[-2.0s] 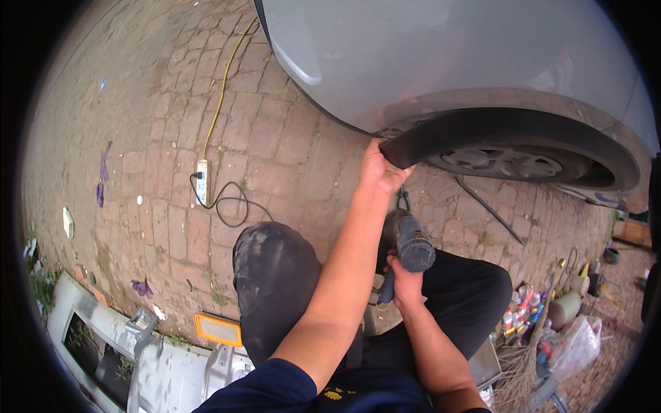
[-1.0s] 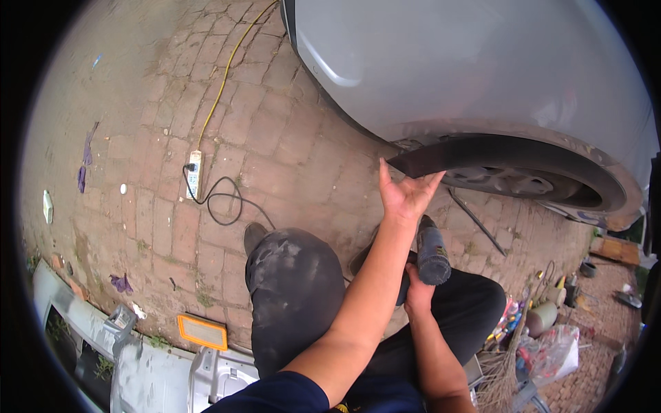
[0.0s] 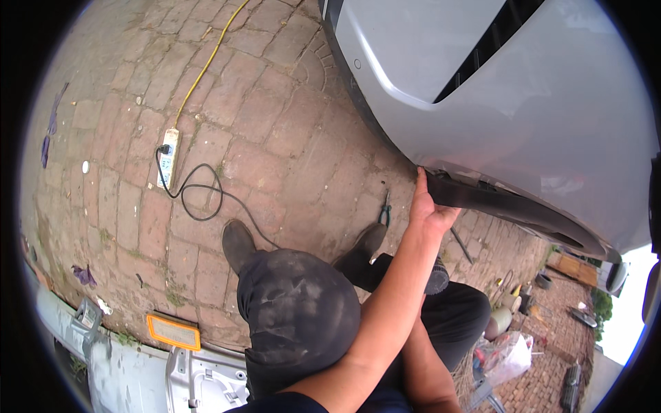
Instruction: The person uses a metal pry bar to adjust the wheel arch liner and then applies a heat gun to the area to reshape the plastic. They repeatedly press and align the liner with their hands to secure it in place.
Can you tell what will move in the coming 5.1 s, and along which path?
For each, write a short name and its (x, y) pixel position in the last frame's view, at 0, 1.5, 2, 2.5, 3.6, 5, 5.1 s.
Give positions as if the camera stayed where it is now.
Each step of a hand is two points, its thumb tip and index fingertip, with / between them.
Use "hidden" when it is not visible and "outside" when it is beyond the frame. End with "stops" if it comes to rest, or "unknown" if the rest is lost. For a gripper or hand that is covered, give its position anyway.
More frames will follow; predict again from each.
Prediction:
blue-grey heat gun: (437, 277) (380, 266) (376, 259) (383, 249) (369, 256) (374, 256) (367, 254)
black plastic wheel arch trim: (511, 208) (568, 197) stops
left hand: (418, 166)/(439, 165) (321, 196)/(338, 173) (209, 146)/(239, 146) (223, 122)/(243, 125) (230, 117)/(248, 121) (235, 121)/(250, 126) (234, 122)/(250, 127)
right hand: (415, 279)/(401, 269) (355, 286)/(362, 273) (350, 285)/(359, 268) (352, 276)/(368, 255) (346, 285)/(354, 267) (343, 289)/(358, 263) (339, 285)/(354, 257)

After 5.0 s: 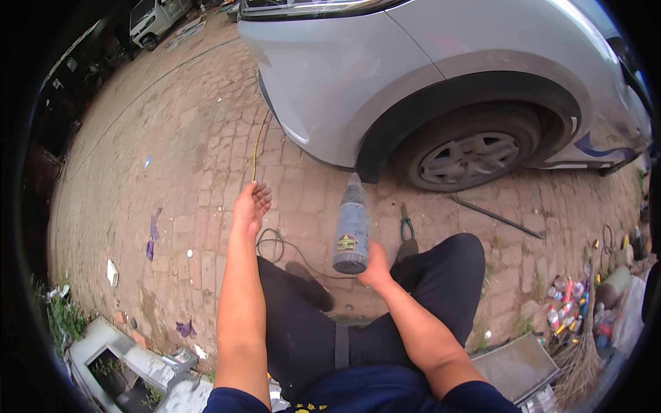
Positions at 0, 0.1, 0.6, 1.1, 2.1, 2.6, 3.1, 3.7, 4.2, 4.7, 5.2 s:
blue-grey heat gun: (351, 229) (351, 233) (371, 228) (348, 237) (312, 231) stops
black plastic wheel arch trim: (454, 90) (454, 90) (454, 90) (454, 90) (454, 90) (454, 90) (454, 90) (433, 151) (440, 146) stops
left hand: (253, 182)/(263, 185) (252, 182)/(263, 185) (251, 182)/(261, 186) (247, 179)/(258, 181) (218, 201)/(232, 202) (268, 174)/(280, 170) (354, 185)/(367, 189) (376, 180)/(382, 177) (376, 180)/(383, 175) (369, 182)/(377, 180) (372, 175)/(374, 173)
right hand: (348, 265)/(351, 243) (347, 265)/(351, 243) (355, 261)/(364, 244) (347, 268)/(352, 251) (324, 250)/(322, 232) (363, 226)/(370, 207) (394, 170)/(404, 168) (380, 168)/(391, 158) (378, 157)/(393, 154) (379, 159)/(395, 153) (381, 163)/(394, 154)

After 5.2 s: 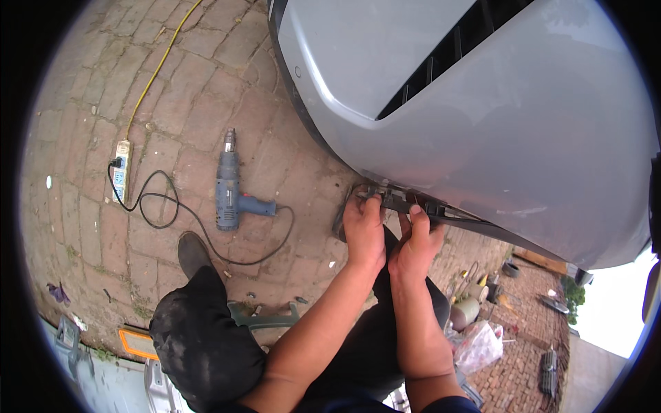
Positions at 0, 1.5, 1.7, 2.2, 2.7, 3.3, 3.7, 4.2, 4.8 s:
left hand: (376, 195)/(377, 187) (360, 184)/(380, 180) (359, 189)/(378, 185) (352, 198)/(374, 191) (367, 182)/(386, 182) (361, 183)/(401, 190) (358, 194)/(369, 193) (376, 192)/(374, 186) (402, 204)/(373, 184)
right hand: (414, 208)/(425, 195) (417, 214)/(424, 197) (417, 205)/(426, 195) (401, 207)/(411, 196) (399, 213)/(414, 198) (399, 205)/(412, 195) (402, 200)/(415, 195) (400, 209)/(416, 199) (417, 211)/(430, 199)

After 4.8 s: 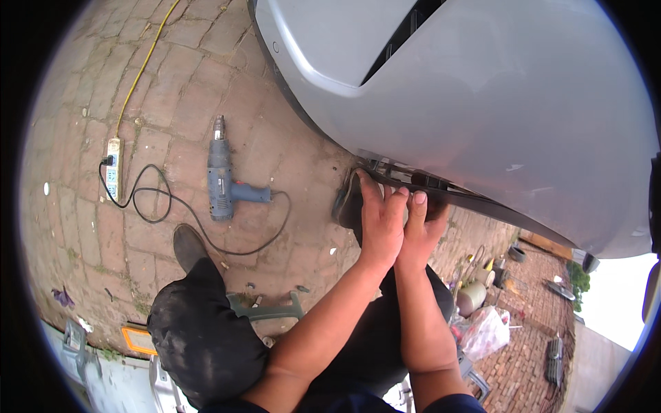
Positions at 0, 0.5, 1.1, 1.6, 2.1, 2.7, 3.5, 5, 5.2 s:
black plastic wheel arch trim: (470, 203) (472, 197) (449, 203) (417, 204) (416, 197) (447, 204) (484, 199) (522, 47) (504, 16)
left hand: (400, 185)/(369, 165) (416, 194)/(371, 165) (382, 195)/(362, 169) (401, 196)/(380, 164) (392, 196)/(374, 160) (421, 219)/(390, 176) (434, 225)/(400, 177) (397, 203)/(362, 146) (402, 207)/(369, 149)
right hand: (417, 192)/(431, 180) (427, 187)/(428, 179) (397, 191)/(406, 178) (398, 195)/(401, 192) (396, 190)/(401, 185) (394, 188)/(401, 174) (391, 177)/(385, 166) (332, 176)/(336, 161) (340, 163)/(342, 152)

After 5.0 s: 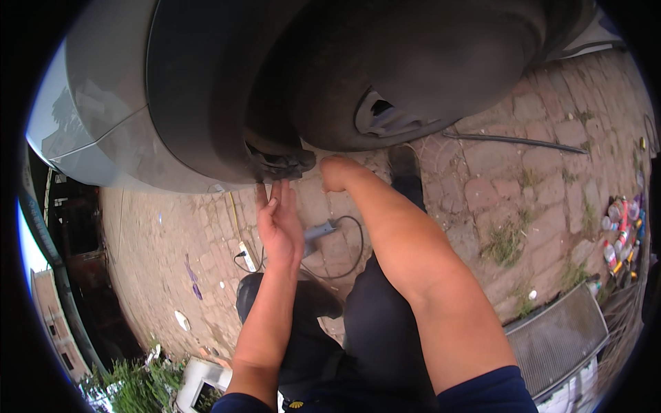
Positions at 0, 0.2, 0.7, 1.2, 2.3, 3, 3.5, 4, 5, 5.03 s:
black plastic wheel arch trim: (191, 72) (188, 74) (193, 75) (201, 76) (199, 61) (228, 65) (338, 38) (380, 42) (353, 64) (348, 66)
left hand: (271, 200)/(264, 180) (272, 201)/(264, 179) (268, 199)/(265, 178) (273, 198)/(266, 173) (278, 197)/(265, 174) (278, 193)/(268, 174) (262, 187)/(281, 171) (279, 188)/(288, 173) (287, 182)/(303, 159) (287, 182)/(304, 159)
right hand: (321, 192)/(328, 178) (303, 185)/(313, 173) (301, 180)/(310, 172) (299, 178)/(301, 159) (311, 174)/(300, 162) (304, 175)/(305, 167) (310, 170)/(316, 163) (316, 166)/(326, 162) (299, 153)/(321, 143) (297, 153)/(319, 143)

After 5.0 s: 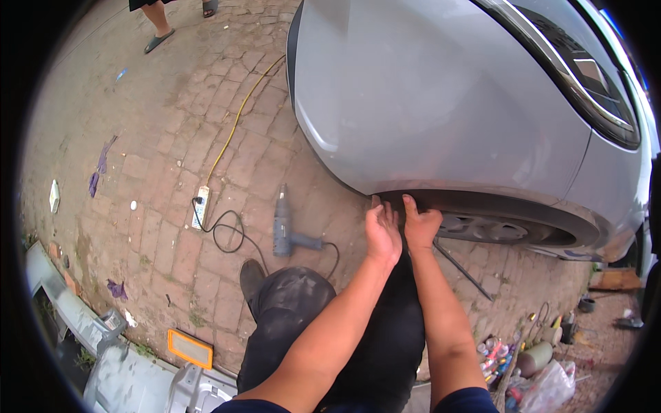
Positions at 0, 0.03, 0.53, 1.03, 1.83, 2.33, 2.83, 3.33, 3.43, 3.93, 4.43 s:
black plastic wheel arch trim: (496, 203) (494, 203) (486, 202) (486, 205) (484, 201) (498, 178) (488, 148) (479, 149) (468, 145) (435, 30) (441, 38)
left hand: (377, 205)/(382, 193) (378, 206)/(381, 193) (375, 208)/(377, 197) (364, 214)/(379, 198) (374, 213)/(382, 199) (354, 195)/(368, 189) (340, 184)/(354, 187) (349, 179)/(354, 187) (348, 180)/(352, 187) (359, 194)/(357, 189) (363, 195)/(366, 193)
right hand: (402, 195)/(411, 200) (403, 195)/(411, 199) (402, 230)/(411, 231) (405, 251)/(412, 245) (399, 284)/(407, 281) (387, 263)/(396, 256) (395, 268)/(399, 255) (382, 234)/(384, 229) (385, 216)/(386, 210) (373, 213)/(376, 198) (375, 211)/(380, 200)

